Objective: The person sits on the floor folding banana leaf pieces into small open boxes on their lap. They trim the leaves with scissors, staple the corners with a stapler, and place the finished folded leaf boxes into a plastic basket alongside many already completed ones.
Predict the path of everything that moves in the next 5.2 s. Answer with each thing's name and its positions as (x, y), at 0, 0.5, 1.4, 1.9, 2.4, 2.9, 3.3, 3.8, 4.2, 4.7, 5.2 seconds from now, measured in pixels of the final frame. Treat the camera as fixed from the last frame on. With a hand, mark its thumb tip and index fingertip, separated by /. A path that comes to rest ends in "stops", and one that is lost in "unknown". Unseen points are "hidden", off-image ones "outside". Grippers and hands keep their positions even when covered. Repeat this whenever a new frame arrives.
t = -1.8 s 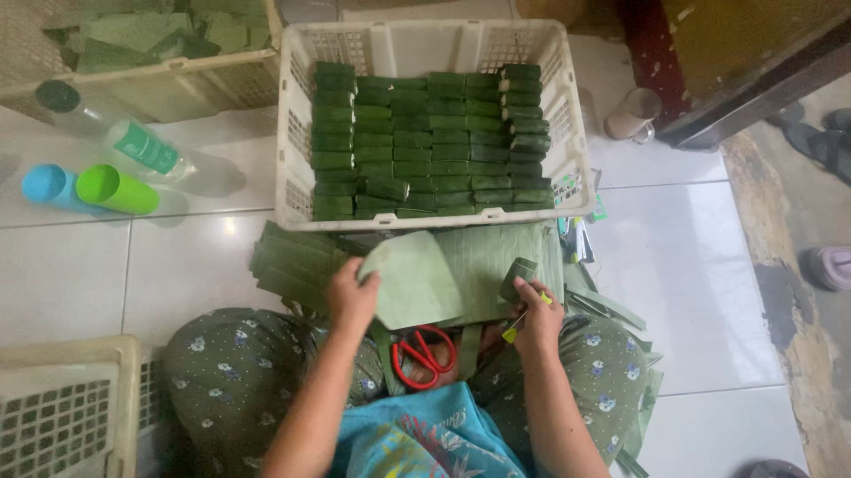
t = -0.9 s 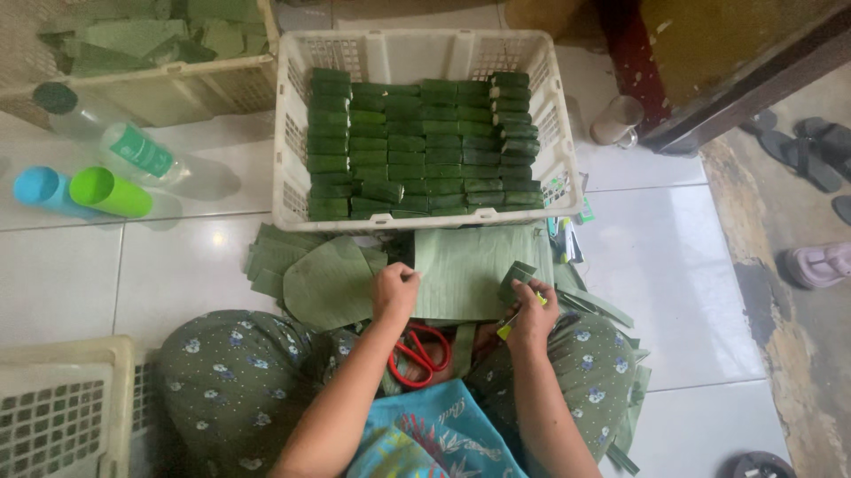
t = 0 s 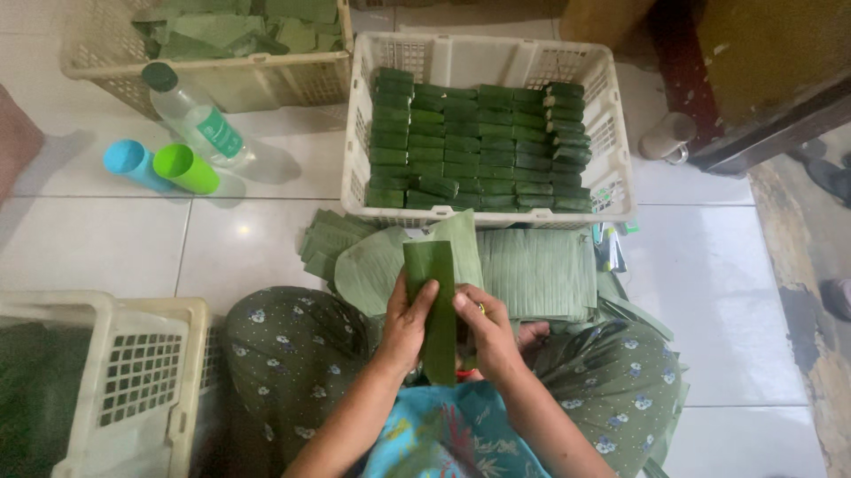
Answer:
yellow-green stapler: (479, 311) (484, 327) (519, 379) (505, 338) (514, 352) (481, 373) (514, 344) (517, 342) (527, 312) (489, 304) (490, 315)
rectangular banana leaf sheet: (436, 295) (452, 286) (458, 364) (462, 398) (467, 405) (458, 398) (451, 384) (466, 371) (465, 354) (452, 349) (449, 370)
left hand: (428, 286)/(428, 262) (442, 303)/(451, 282) (465, 360)/(438, 305) (470, 385)/(455, 341) (474, 387)/(455, 341) (462, 375)/(455, 329) (462, 355)/(459, 321) (479, 360)/(474, 327) (468, 337)/(458, 306) (458, 357)/(456, 330) (421, 334)/(447, 326)
right hand: (455, 303)/(441, 298) (452, 318)/(467, 294) (503, 382)/(506, 374) (469, 350)/(473, 344) (487, 351)/(486, 343) (470, 357)/(462, 342) (484, 312)/(482, 325) (524, 311)/(505, 331) (506, 291)/(492, 304) (467, 324)/(467, 305) (467, 341)/(458, 332)

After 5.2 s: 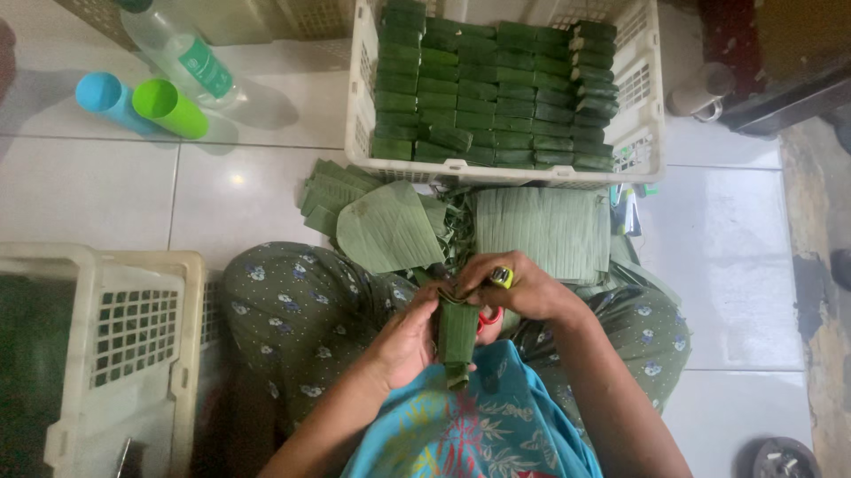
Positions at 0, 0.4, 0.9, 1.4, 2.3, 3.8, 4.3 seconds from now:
yellow-green stapler: (500, 278) (479, 278) (481, 334) (548, 335) (473, 298) (501, 343) (504, 338)
red-handled scissors: (487, 313) (487, 313) hidden hidden (462, 293) (499, 337) (492, 325)
rectangular banana leaf sheet: (456, 332) (450, 318) (455, 330) (486, 336) (431, 309) (427, 293) (426, 303)
left hand: (428, 296)/(455, 287) (424, 276)/(447, 271) (442, 283)/(453, 280) (481, 300)/(488, 295) (382, 276)/(433, 283) (435, 307)/(416, 269) (438, 321)/(422, 286)
right hand: (475, 303)/(466, 294) (447, 284)/(445, 273) (465, 332)/(448, 302) (573, 363)/(528, 327) (464, 300)/(479, 291) (496, 360)/(487, 333) (477, 340)/(484, 334)

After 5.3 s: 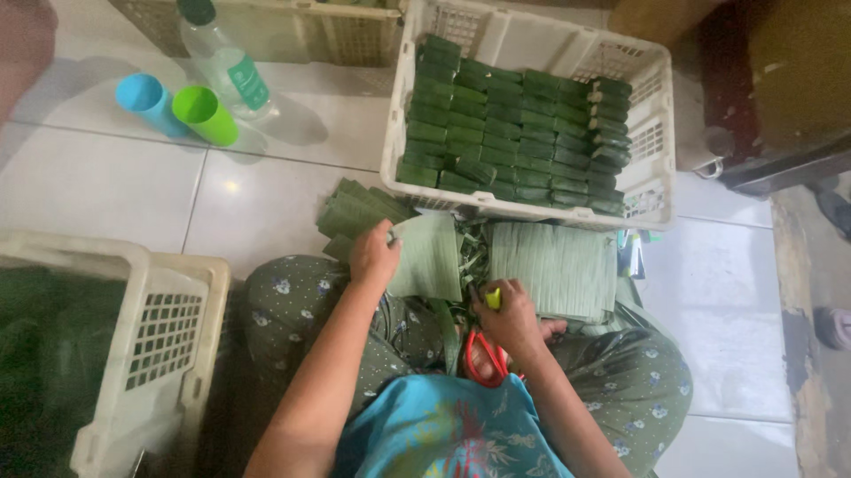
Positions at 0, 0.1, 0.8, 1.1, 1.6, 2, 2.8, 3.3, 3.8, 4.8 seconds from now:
yellow-green stapler: (492, 299) (511, 297) (479, 329) (503, 325) (495, 338) (488, 338) (465, 324) (461, 327) (466, 331) (502, 336)
small green staple box: (654, 235) (654, 235) (654, 235) (654, 235) (654, 235) (654, 235) (654, 235) (653, 235) (652, 235) (542, 323)
left hand: (406, 235)/(391, 215) (420, 241)/(399, 214) (479, 319)/(487, 307) (500, 342)/(501, 312) (483, 358)/(494, 346) (485, 346)/(494, 350) (468, 328)/(485, 332) (491, 330)/(499, 335) (498, 330)/(499, 338) (517, 316)/(516, 325)
right hand: (478, 303)/(485, 291) (493, 284)/(493, 281) (491, 332)/(491, 305) (513, 327)/(521, 298) (518, 332)/(525, 307) (516, 315)/(522, 302) (625, 261)/(626, 255) (632, 217)/(634, 215) (636, 245)/(648, 228) (536, 308)/(538, 299)

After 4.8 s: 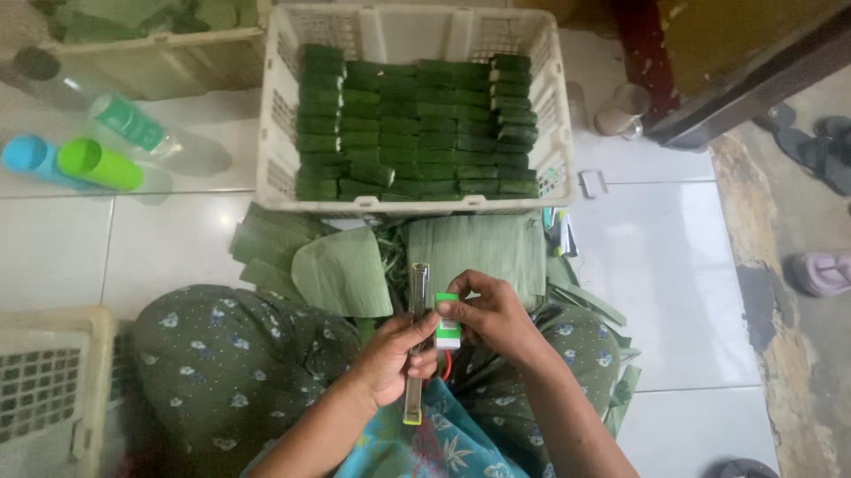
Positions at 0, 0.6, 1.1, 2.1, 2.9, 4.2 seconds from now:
yellow-green stapler: (416, 339) (351, 327) (326, 306) (326, 317) (344, 316) (395, 360)
small green staple box: (447, 320) (370, 305) (351, 309) (354, 316) (367, 318) (592, 246)
left hand: (428, 315)/(431, 324) (367, 307)/(367, 313) (361, 310)/(359, 313) (365, 319)/(355, 324) (376, 327)/(371, 325) (405, 339)/(402, 303)
right hand: (441, 305)/(449, 295) (398, 326)/(394, 317) (392, 342)/(380, 320) (388, 345)/(386, 328) (402, 350)/(400, 344) (597, 240)/(621, 233)

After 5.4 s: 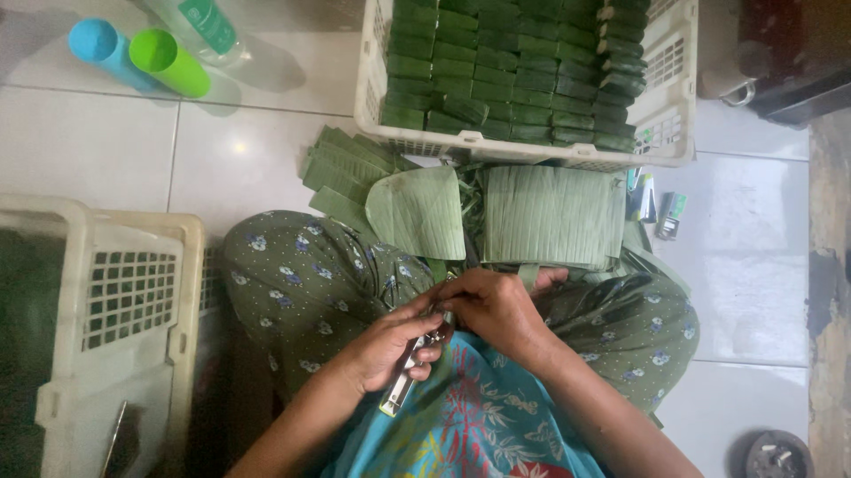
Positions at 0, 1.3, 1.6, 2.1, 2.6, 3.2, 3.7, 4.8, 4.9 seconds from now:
yellow-green stapler: (414, 361) (446, 323) (519, 283) (525, 253) (478, 270) (517, 270) (500, 221) (495, 240) (500, 251)
rounded banana leaf piece: (418, 212) (418, 212) (420, 212) (432, 236) (434, 251) (475, 257) (442, 239) (442, 253) (460, 253)
left hand: (436, 317)/(450, 284) (441, 286)/(444, 268) (424, 205)/(355, 177) (431, 229)/(429, 212) (429, 263)/(430, 244) (379, 228)/(352, 201) (434, 268)/(422, 260) (414, 235)/(428, 238) (441, 249)/(439, 226)
right hand: (451, 305)/(443, 292) (457, 307)/(450, 303) (500, 272)/(485, 267) (495, 257)/(499, 232) (459, 265)/(474, 253) (479, 282)/(481, 263) (469, 220)/(472, 212) (461, 254)/(474, 234) (464, 260)/(473, 237)

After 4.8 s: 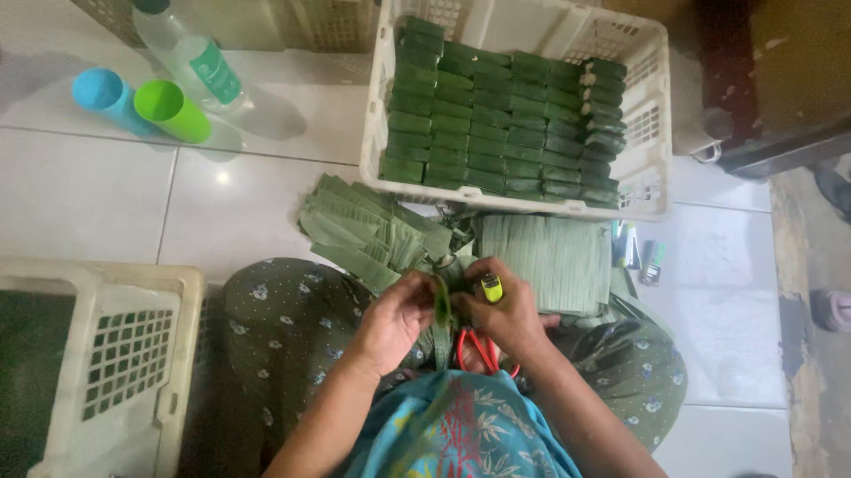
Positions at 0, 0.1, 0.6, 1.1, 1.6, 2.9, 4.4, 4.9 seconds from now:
yellow-green stapler: (491, 288) (496, 299) (493, 340) (511, 322) (583, 333) (461, 325) (544, 360) (518, 346)
rounded banana leaf piece: (441, 303) (459, 303) (468, 284) (485, 296) (567, 293) hidden hidden hidden
rectangular banana leaf sheet: (547, 263) (547, 263) (547, 263) (547, 263) (542, 264) (428, 281) (479, 388) (474, 416)
left hand: (413, 283)/(426, 286) (439, 298)/(437, 275) (463, 304)/(450, 284) (492, 308)/(469, 279) (502, 255)/(483, 236) (429, 305)/(428, 272) (492, 387)/(492, 349) (481, 396)/(468, 349)
right hand: (458, 301)/(470, 282) (461, 308)/(470, 284) (469, 340)/(489, 301) (486, 324)/(513, 293) (567, 300)/(561, 300) (427, 333)/(444, 290) (520, 345)/(509, 332) (498, 369)/(492, 358)

